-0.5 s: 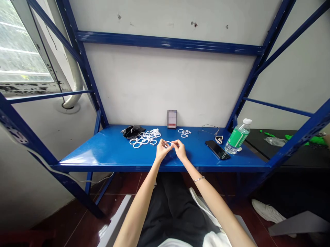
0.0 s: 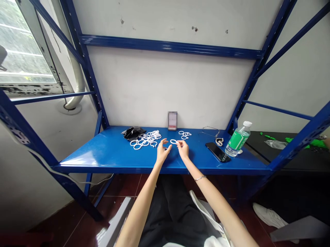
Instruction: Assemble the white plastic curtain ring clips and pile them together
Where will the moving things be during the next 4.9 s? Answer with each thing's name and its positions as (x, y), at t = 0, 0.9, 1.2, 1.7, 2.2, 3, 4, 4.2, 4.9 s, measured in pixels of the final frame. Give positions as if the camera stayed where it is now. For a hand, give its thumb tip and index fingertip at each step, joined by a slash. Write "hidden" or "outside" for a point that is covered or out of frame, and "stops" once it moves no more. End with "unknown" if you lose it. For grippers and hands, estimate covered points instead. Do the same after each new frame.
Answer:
white plastic curtain ring: (173, 141) (183, 140) stops
white plastic curtain ring: hidden (158, 151) (157, 151) (161, 153) (165, 151) (172, 149) (167, 145) stops
white plastic curtain ring: (154, 143) (154, 143) (154, 143) (154, 143) (154, 143) (153, 145) (155, 151) stops
left hand: (171, 145)/(168, 140) (183, 183)/(193, 181) unknown

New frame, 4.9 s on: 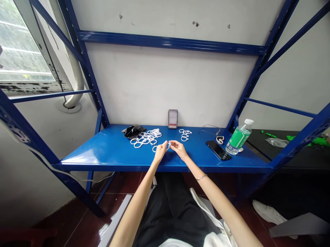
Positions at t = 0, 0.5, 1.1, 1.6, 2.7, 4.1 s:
left hand: (167, 141)/(165, 150) (172, 144)/(168, 141) (173, 146)/(169, 143) (172, 147)/(169, 145) (172, 147)/(170, 145) (169, 149)/(170, 145)

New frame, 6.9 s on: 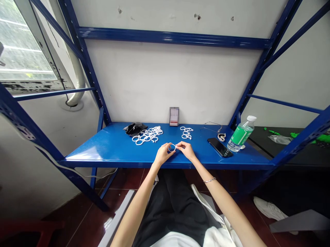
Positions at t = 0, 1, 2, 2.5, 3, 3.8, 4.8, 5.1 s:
white plastic curtain ring: (172, 147) (173, 146) (185, 143) (187, 141) stops
white plastic curtain ring: hidden hidden (162, 142) (172, 148) (173, 149) (174, 145) stops
left hand: (175, 150)/(174, 145) (176, 150)/(173, 144) (164, 143)/(166, 141) (172, 144)/(172, 141) (174, 146)/(173, 142) (176, 147)/(175, 151) (174, 146)/(175, 143) (176, 149)/(175, 144)
right hand: (176, 146)/(176, 147) (177, 145)/(178, 145) (183, 141)/(182, 141) (178, 143)/(175, 144) (176, 148)/(174, 145) (178, 144)/(176, 141) (178, 144)/(177, 145) (177, 144)/(177, 146)

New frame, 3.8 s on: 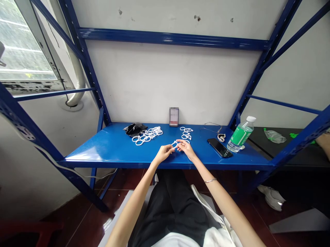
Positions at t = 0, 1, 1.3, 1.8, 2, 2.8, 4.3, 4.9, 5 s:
white plastic curtain ring: (174, 145) (173, 145) (173, 146) (173, 147) (173, 147) (173, 148) (188, 139) stops
white plastic curtain ring: (139, 143) (139, 143) (139, 143) (139, 143) (139, 143) (139, 143) (139, 142) (155, 144) (157, 144)
left hand: (176, 148)/(175, 152) (174, 146)/(175, 144) (176, 150)/(175, 144) (176, 151)/(175, 146) (176, 151)/(175, 146) (176, 152)/(175, 148) (143, 142)/(139, 137) (155, 150)/(156, 149) (156, 149)/(158, 150)
right hand: (178, 144)/(176, 141) (178, 144)/(177, 146) (177, 145)/(177, 146) (176, 147)/(176, 146) (176, 147)/(177, 147) stops

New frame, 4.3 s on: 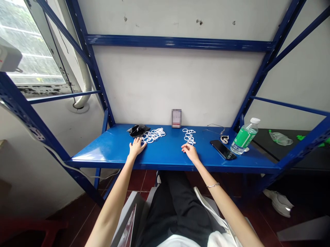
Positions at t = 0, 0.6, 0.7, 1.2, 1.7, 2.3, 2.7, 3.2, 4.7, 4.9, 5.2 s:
white plastic curtain ring: (142, 143) (158, 145) (160, 145) (175, 150) (173, 152) (172, 152) (173, 153) (173, 153) (174, 154) (174, 152) (186, 142)
left hand: (146, 143)/(142, 138) (158, 151)/(159, 151) (159, 151)/(161, 152) (175, 154)/(175, 152) (174, 155)/(174, 148) (176, 157)/(174, 149) (176, 158)/(174, 150) (176, 157)/(174, 149) (177, 158)/(175, 151) (176, 157)/(175, 146) (163, 154)/(162, 148)
right hand: (184, 148)/(182, 148) (184, 148)/(181, 149) (184, 148)/(181, 149) (179, 151)/(177, 146) (177, 153)/(176, 151) (177, 153)/(177, 153) (176, 153)/(176, 153) (177, 153)/(176, 153) (177, 153)/(178, 154) (178, 151)/(179, 152) (188, 144)/(190, 145)

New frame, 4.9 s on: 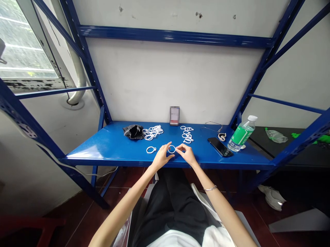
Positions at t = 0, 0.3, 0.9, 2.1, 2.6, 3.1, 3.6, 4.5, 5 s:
white plastic curtain ring: (172, 149) (184, 139) (187, 142) (189, 143) (189, 143) (189, 143) (189, 143) (189, 143) hidden
white plastic curtain ring: (150, 150) (152, 149) (154, 148) (170, 151) (170, 152) (170, 152) (171, 153) (173, 148) (181, 142)
left hand: (174, 154)/(173, 143) (161, 151)/(160, 146) (153, 151)/(153, 152) (174, 155)/(173, 146) (174, 155)/(174, 148) (174, 156)/(174, 149) (174, 156)/(174, 150) (175, 153)/(173, 145) (134, 140)/(133, 139)
right hand: (176, 149)/(176, 149) (186, 141)/(187, 142) (189, 141)/(191, 141) (174, 149)/(172, 148) (174, 150)/(173, 149) (174, 150)/(174, 151) (174, 150)/(175, 152) (177, 147)/(177, 147) (184, 142)/(185, 142)

